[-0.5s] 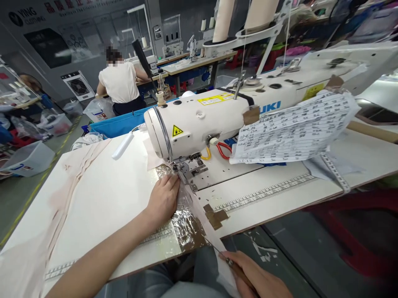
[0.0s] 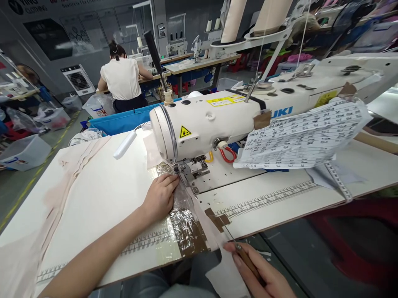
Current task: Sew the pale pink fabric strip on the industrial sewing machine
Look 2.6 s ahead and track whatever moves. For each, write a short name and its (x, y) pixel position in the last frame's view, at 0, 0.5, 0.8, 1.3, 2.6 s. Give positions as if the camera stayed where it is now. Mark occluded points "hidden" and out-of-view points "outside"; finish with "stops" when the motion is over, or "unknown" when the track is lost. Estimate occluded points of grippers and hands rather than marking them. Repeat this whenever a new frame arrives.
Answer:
pale pink fabric strip: (201, 220) (201, 224) (200, 219) (199, 215) (192, 214)
wooden-handled awl: hidden hidden (216, 225) (211, 216) (199, 198)

